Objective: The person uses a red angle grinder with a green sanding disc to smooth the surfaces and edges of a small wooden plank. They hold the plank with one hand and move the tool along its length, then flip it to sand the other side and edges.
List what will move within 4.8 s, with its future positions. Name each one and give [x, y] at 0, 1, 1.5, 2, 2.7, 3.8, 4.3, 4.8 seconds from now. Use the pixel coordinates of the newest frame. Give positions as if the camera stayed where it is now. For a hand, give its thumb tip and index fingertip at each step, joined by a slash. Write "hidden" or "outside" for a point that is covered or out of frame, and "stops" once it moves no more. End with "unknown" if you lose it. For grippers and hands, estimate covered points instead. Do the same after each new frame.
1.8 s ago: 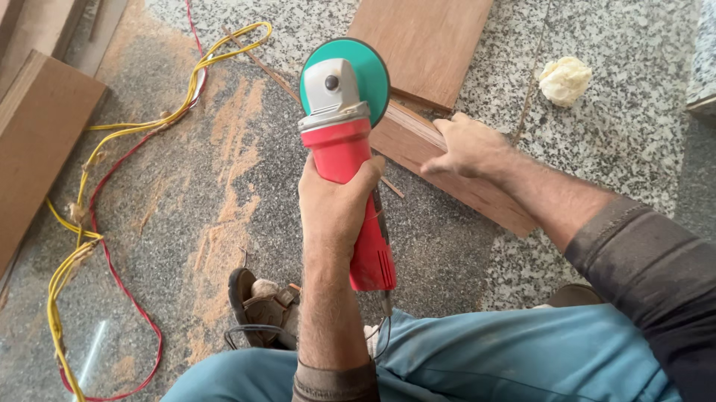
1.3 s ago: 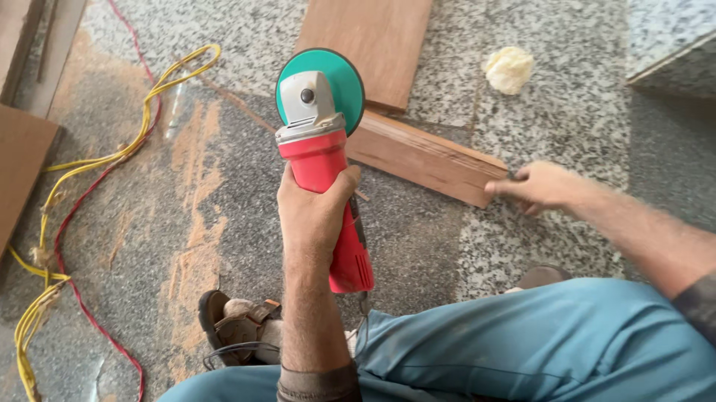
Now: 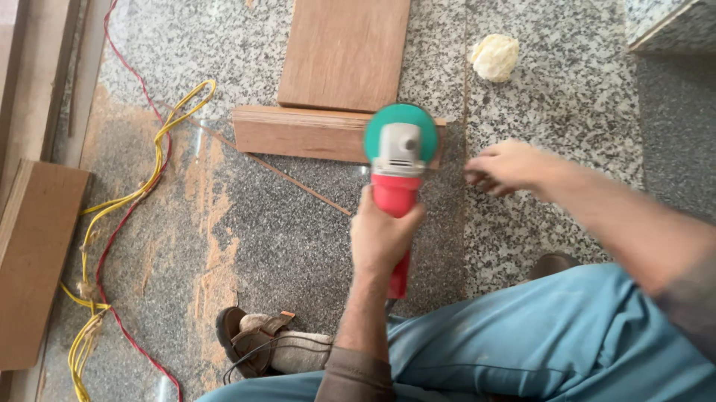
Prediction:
red angle grinder with green disc: [395, 197] [350, 199] [401, 200] [344, 189] [356, 193] [349, 190] [361, 191] [378, 193]
small wooden plank: [336, 135] [370, 140] [371, 144] [371, 148] [368, 146] [367, 147] [366, 145] [360, 143]
left hand: [419, 205]/[388, 190] [380, 206]/[356, 196] [425, 215]/[394, 197] [369, 199]/[347, 191] [379, 207]/[354, 195] [371, 204]/[348, 192] [386, 204]/[361, 190] [401, 208]/[376, 194]
right hand: [468, 165]/[468, 177] [487, 174]/[443, 164] [501, 185]/[440, 178] [500, 187]/[445, 180] [502, 187]/[444, 179] [498, 187]/[446, 183] [498, 189]/[445, 186] [494, 194]/[432, 178]

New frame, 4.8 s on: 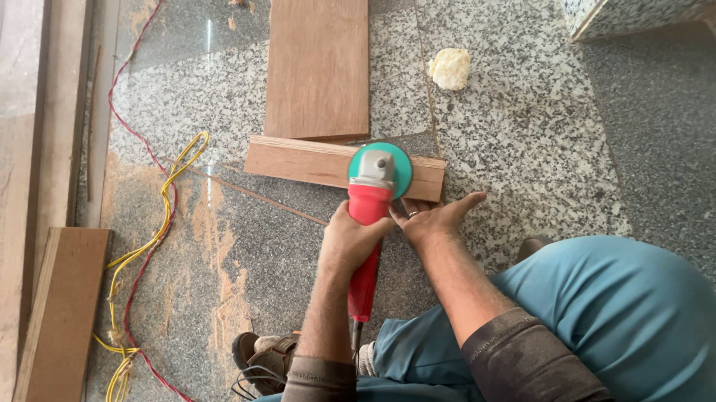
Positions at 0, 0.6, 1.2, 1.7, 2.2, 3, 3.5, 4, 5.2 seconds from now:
red angle grinder with green disc: [368, 210] [338, 204] [354, 204] [393, 185] [397, 176] [391, 179] [424, 177] [406, 174] [413, 173]
small wooden plank: [345, 168] [357, 155] [371, 164] [356, 166] [366, 150] [366, 153] [364, 156] [369, 150] [370, 152]
left hand: [389, 221]/[368, 211] [365, 214]/[348, 203] [384, 214]/[362, 196] [418, 194]/[398, 183] [424, 182]/[403, 176] [415, 187]/[398, 181] [447, 190]/[425, 180] [432, 184]/[414, 171] [438, 185]/[415, 176]
right hand: [486, 195]/[428, 188] [415, 169]/[424, 165] [365, 173]/[365, 166] [341, 177]/[339, 170] [336, 172]/[334, 166] [333, 168]/[328, 164] [332, 170]/[327, 167] stops

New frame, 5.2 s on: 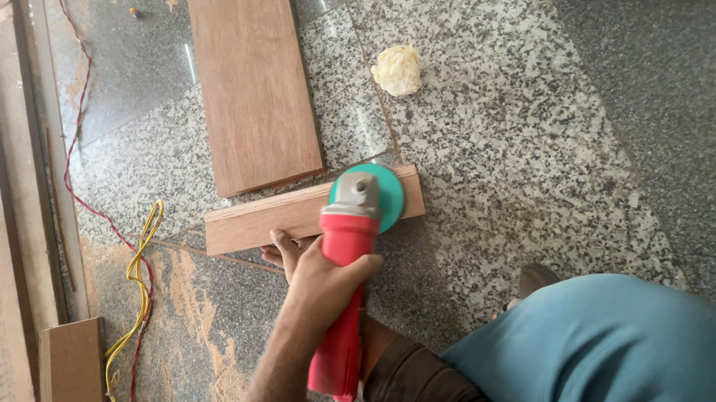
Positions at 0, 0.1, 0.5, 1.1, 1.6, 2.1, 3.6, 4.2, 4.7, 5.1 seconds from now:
red angle grinder with green disc: [347, 248] [364, 244] [365, 238] [330, 254] [302, 263] [169, 353] [242, 340] [323, 301] [246, 317] [277, 313]
small wooden plank: [315, 211] [316, 213] [315, 213] [313, 210] [319, 215] [297, 242] [337, 230] [344, 229] [354, 223] [353, 222]
left hand: [374, 262]/[355, 246] [389, 260]/[368, 242] [390, 253]/[372, 236] [355, 262]/[341, 255] [328, 270]/[313, 265] [195, 349]/[202, 344] [267, 347]/[255, 330] [343, 314]/[320, 300] [268, 312]/[259, 313] [299, 317]/[281, 312]
right hand: [282, 236]/[275, 236] [282, 237]/[275, 237] [283, 236]/[276, 238] [285, 238]/[275, 242] [289, 245]/[275, 251] [281, 285]/[296, 287] [428, 181]/[435, 198] [432, 183]/[440, 201] [438, 181]/[446, 198] [439, 181]/[450, 199]

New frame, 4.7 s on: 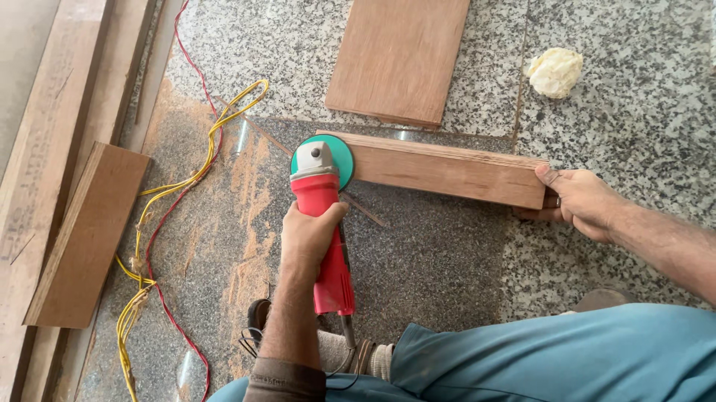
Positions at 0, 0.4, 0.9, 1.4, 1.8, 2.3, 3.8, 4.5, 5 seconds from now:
red angle grinder with green disc: [318, 203] [351, 212] [361, 211] [340, 201] [311, 199] [302, 203] [343, 213] [357, 214] [351, 212]
left hand: [344, 208]/[326, 206] [374, 223]/[350, 214] [379, 226]/[357, 212] [362, 212]/[343, 201] [337, 204]/[320, 203] [327, 210]/[314, 208] [367, 225]/[347, 217] [380, 228]/[357, 216] [374, 227]/[350, 217]

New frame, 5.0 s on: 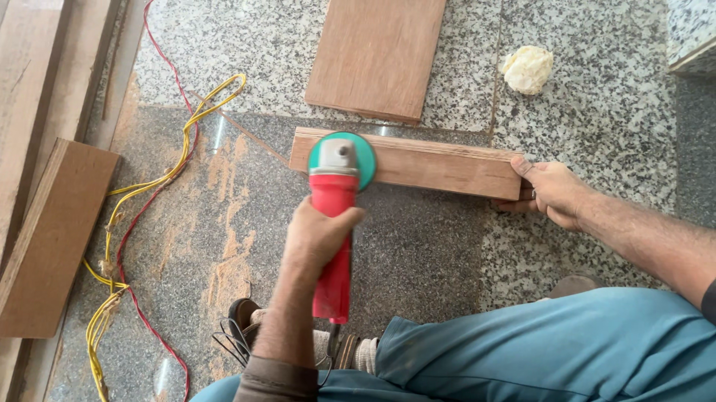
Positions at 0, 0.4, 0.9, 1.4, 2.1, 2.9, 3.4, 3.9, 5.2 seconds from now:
red angle grinder with green disc: [333, 203] [383, 213] [317, 199] [348, 204] [334, 208] [382, 207] [377, 205] [385, 204] [407, 211]
left hand: [357, 218]/[332, 209] [399, 231]/[372, 215] [342, 212]/[321, 207] [371, 219]/[347, 207] [361, 219]/[339, 212] [405, 222]/[376, 208] [403, 216]/[376, 205] [415, 217]/[386, 206] [429, 227]/[399, 211]

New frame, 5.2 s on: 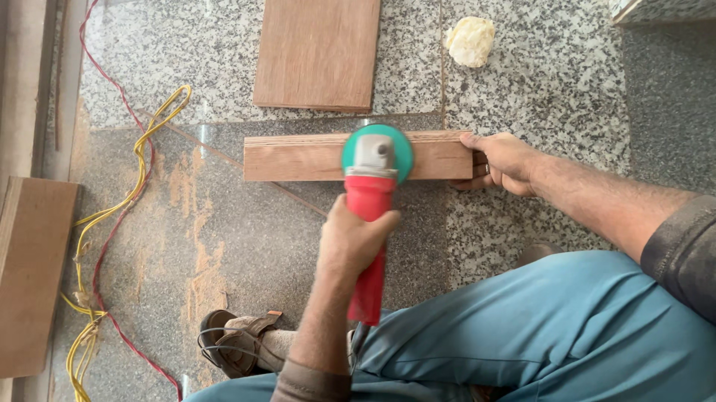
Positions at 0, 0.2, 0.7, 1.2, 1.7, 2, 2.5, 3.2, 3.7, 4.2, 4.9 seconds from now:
red angle grinder with green disc: [369, 205] [310, 211] [373, 213] [365, 214] [364, 207] [365, 205] [255, 242] [235, 239] [239, 237] [355, 235] [423, 201]
small wooden plank: [359, 156] [358, 156] [363, 156] [359, 156] [356, 157] [355, 159] [346, 167] [351, 182] [338, 190] stops
left hand: [391, 218]/[362, 206] [340, 218]/[321, 215] [394, 227]/[365, 216] [387, 226]/[361, 216] [388, 220]/[358, 207] [393, 218]/[368, 209] [282, 247]/[279, 241] [265, 245]/[264, 240] [268, 240]/[262, 227] [368, 271]/[312, 215] [422, 288]/[360, 212]
right hand: [465, 134]/[457, 152] [465, 134]/[458, 151] [466, 134]/[458, 151] [465, 134]/[458, 153] [467, 130]/[456, 150] [483, 111]/[458, 155] [435, 161]/[475, 138] [372, 190]/[370, 150] [340, 172]/[348, 168] [331, 266]/[327, 249] [414, 193]/[406, 183]

